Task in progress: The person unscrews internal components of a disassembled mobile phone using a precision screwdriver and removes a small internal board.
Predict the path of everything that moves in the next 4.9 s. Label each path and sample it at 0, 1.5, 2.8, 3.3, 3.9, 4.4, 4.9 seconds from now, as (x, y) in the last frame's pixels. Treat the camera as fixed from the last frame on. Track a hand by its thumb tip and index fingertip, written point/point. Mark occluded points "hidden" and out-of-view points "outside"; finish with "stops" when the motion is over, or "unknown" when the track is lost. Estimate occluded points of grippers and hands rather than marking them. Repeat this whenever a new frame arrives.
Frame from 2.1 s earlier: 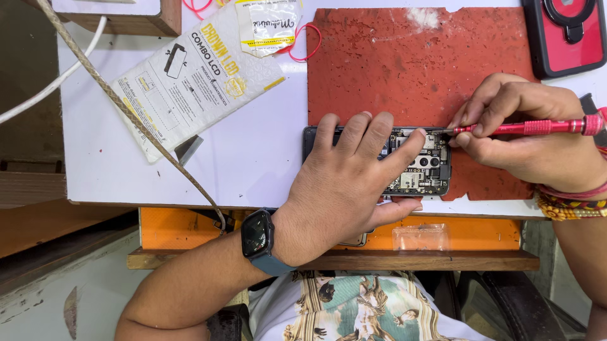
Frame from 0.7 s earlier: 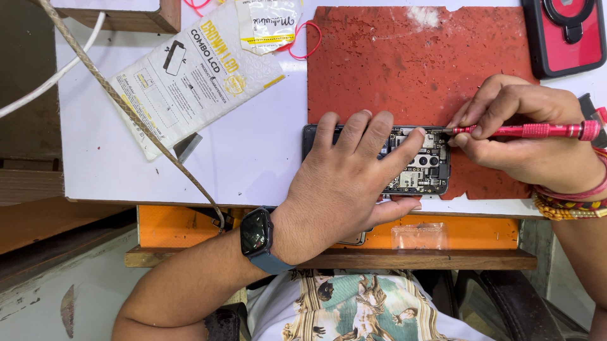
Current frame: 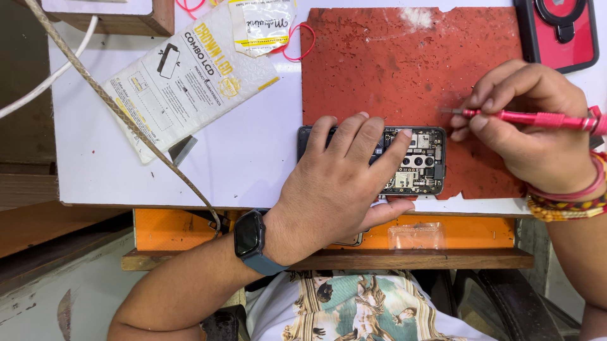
red precision screwdriver: (527, 117) (454, 121) (498, 120) (489, 122) (491, 123) (489, 125) (484, 122)
left hand: (410, 207)/(401, 136) (407, 206)/(400, 139) (407, 210)/(390, 140) (409, 211)/(393, 131) (411, 212)/(389, 135) (408, 213)/(387, 141) (409, 212)/(389, 132)
right hand: (477, 114)/(491, 109) (428, 139)/(433, 123) (435, 140)/(452, 132) (430, 146)/(449, 135) (428, 144)/(448, 135) (428, 144)/(444, 135) (425, 144)/(439, 135)

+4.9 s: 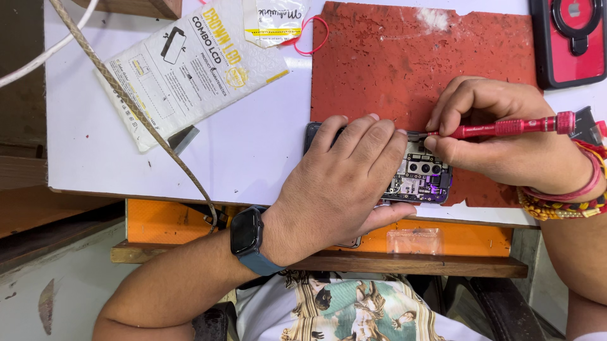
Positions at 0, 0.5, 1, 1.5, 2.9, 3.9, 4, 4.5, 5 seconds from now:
red precision screwdriver: (493, 129) (496, 132) (501, 139) (496, 137) (496, 136) (497, 134) stops

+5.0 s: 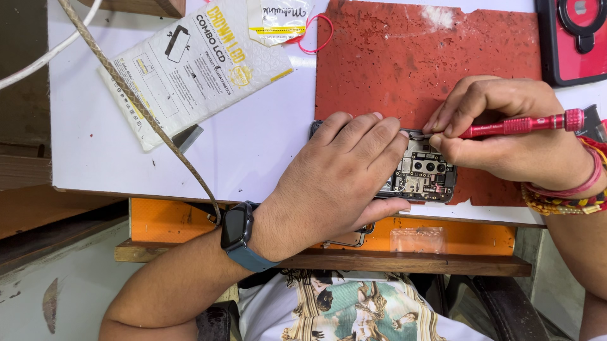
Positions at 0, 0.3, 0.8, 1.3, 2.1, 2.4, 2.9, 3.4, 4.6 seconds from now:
red precision screwdriver: (501, 128) (502, 128) (501, 131) (516, 126) (506, 133) (505, 134) (509, 135) (512, 136) (530, 110)
right hand: (436, 144)/(458, 140) (437, 144)/(458, 140) (435, 146)/(457, 143) (453, 143)/(472, 140) (443, 153)/(461, 147) (440, 154)/(461, 148) (444, 153)/(465, 149) (444, 152)/(468, 148) (466, 133)/(480, 129)

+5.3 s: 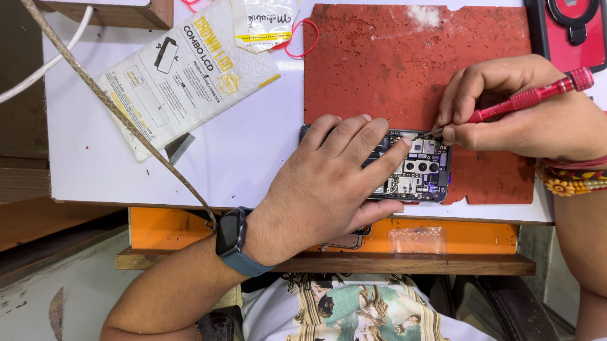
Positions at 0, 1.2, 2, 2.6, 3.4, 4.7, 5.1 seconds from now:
red precision screwdriver: (507, 105) (514, 132) (476, 75) (474, 78) (472, 75) (507, 71) (455, 111)
right hand: (454, 136)/(468, 126) (457, 149)/(472, 148) (455, 109)/(458, 76) (452, 113)/(455, 83) (452, 107)/(455, 76) (483, 90)/(483, 77) (433, 134)/(434, 111)

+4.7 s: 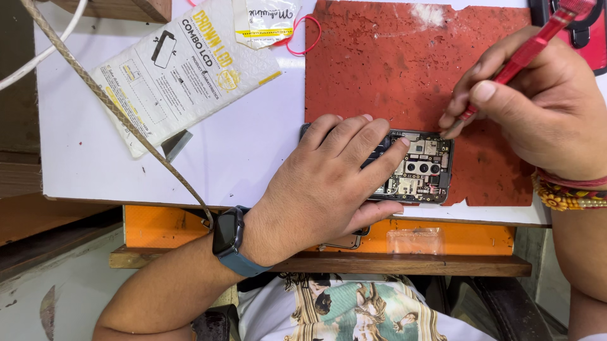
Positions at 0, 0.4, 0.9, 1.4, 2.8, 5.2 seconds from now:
red precision screwdriver: (509, 70) (456, 111) (447, 116) (436, 123) (483, 67) (478, 78)
right hand: (485, 89)/(485, 76) (434, 134)/(435, 111) (436, 139)/(432, 113) (433, 139)/(431, 119) (512, 42)/(471, 73) (490, 47)/(464, 77)

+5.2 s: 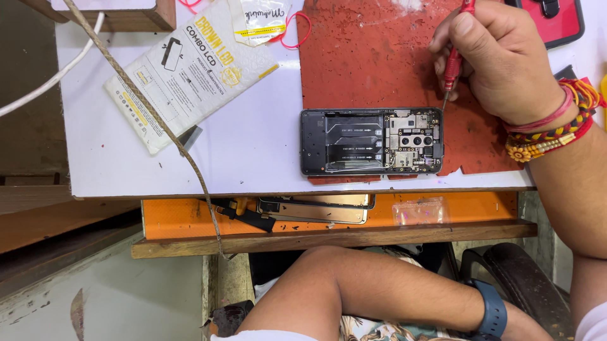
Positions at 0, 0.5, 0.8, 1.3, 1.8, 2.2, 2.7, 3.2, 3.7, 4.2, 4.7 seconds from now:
red precision screwdriver: (457, 52) (468, 50) (486, 66) (468, 92) (441, 115) (478, 93) (484, 107) (507, 90) (499, 78) (502, 80) (490, 92)
right hand: (464, 21)/(444, 53) (452, 50)/(466, 43) (435, 80)/(466, 64) (417, 87)/(422, 74) (398, 112)/(404, 96) (417, 84)/(418, 86) (431, 116)/(437, 92) (458, 73)/(464, 49) (464, 54)/(452, 22) (460, 58)/(442, 29) (428, 97)/(437, 89)

